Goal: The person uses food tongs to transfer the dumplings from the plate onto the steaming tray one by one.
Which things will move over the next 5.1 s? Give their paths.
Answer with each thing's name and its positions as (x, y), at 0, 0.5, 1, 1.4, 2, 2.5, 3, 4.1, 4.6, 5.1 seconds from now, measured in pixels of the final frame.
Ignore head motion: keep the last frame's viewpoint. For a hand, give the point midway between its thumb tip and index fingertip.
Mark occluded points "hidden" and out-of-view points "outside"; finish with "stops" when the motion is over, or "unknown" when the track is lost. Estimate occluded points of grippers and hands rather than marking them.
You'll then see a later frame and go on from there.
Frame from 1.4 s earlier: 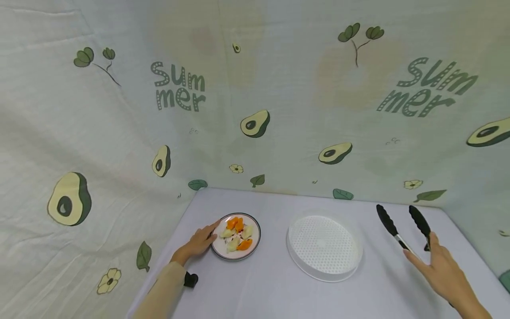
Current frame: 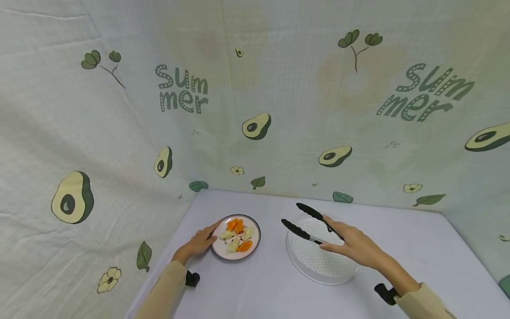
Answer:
black-tipped metal tongs: (328, 237) (303, 240) (287, 243) (281, 248) (277, 249) (274, 250) (273, 250) (287, 236) (312, 227) (335, 231)
orange dumpling: (245, 246) (245, 246) (245, 246) (245, 246) (245, 246) (245, 246) (245, 245) (255, 229) (279, 214) (303, 215)
right hand: (327, 233) (302, 239) (287, 243) (278, 248) (274, 252) (270, 253) (269, 254) (284, 237) (313, 227) (337, 232)

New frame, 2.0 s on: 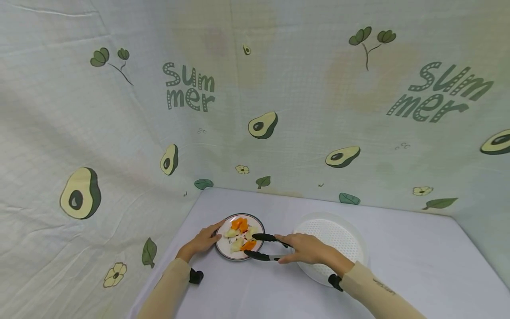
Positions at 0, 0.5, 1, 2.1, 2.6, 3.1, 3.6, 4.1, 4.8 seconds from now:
black-tipped metal tongs: (281, 250) (278, 251) (278, 251) (292, 237) (318, 228) (342, 233) (353, 239) (353, 241) (349, 228)
orange dumpling: (249, 245) (249, 245) (249, 245) (259, 228) (285, 215) (309, 216) (322, 224) (324, 227) (322, 229)
right hand: (278, 253) (275, 254) (273, 254) (289, 238) (319, 229) (343, 234) (355, 242) (356, 243) (350, 229)

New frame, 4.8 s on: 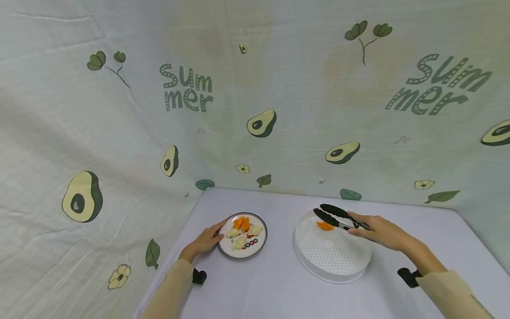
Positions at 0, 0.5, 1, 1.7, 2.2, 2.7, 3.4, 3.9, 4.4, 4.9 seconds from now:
black-tipped metal tongs: (351, 224) (326, 221) (301, 227) (276, 242) (270, 243) (270, 242) (279, 238) (301, 232) (336, 233) (346, 242)
pale cream dumpling: (240, 242) (240, 242) (240, 242) (240, 242) (240, 242) (241, 239) (249, 232) (270, 222) (303, 219) (312, 227)
right hand: (352, 226) (328, 220) (299, 227) (272, 243) (266, 245) (266, 245) (276, 240) (300, 233) (335, 233) (344, 244)

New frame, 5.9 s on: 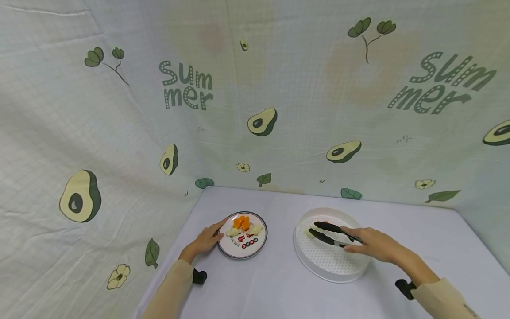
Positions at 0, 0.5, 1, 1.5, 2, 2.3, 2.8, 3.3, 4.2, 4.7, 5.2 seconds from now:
black-tipped metal tongs: (347, 241) (340, 229) (318, 223) (296, 227) (285, 230) (282, 234) (280, 234) (280, 234) (290, 230) (319, 230) (357, 239)
pale cream dumpling: (255, 230) (255, 230) (255, 230) (255, 230) (255, 230) (255, 230) (253, 229) (252, 229) (257, 219) (283, 216) (318, 221)
right hand: (346, 242) (340, 228) (318, 224) (295, 227) (283, 232) (280, 236) (279, 237) (279, 237) (289, 230) (320, 230) (356, 240)

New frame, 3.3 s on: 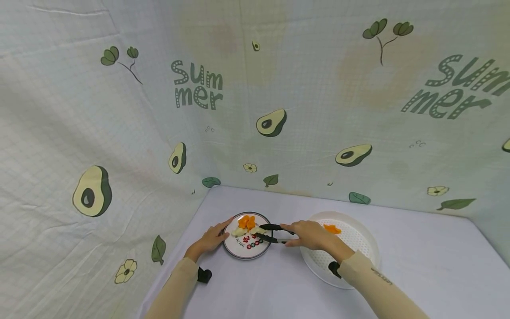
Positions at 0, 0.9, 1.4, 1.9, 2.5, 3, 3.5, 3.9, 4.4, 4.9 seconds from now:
black-tipped metal tongs: (287, 237) (297, 232) (327, 233) (366, 245) (383, 253) (382, 255) (381, 254) (380, 247) (371, 238) (350, 230)
pale cream dumpling: (258, 230) (263, 221) (290, 219) (325, 224) (344, 233) (344, 237) stops
right hand: (285, 239) (296, 233) (327, 234) (365, 245) (384, 256) (384, 257) (383, 257) (381, 250) (372, 237) (353, 228)

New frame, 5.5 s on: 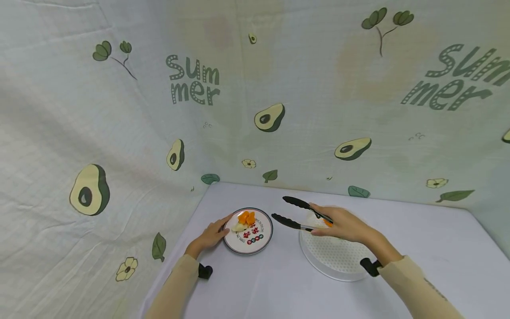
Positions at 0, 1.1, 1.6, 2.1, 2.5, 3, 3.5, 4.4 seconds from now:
black-tipped metal tongs: (315, 221) (283, 220) (279, 221) (281, 221) (282, 223) (281, 224) stops
right hand: (314, 220) (279, 220) (276, 221) (278, 222) (278, 224) (278, 225) (280, 225) (275, 225)

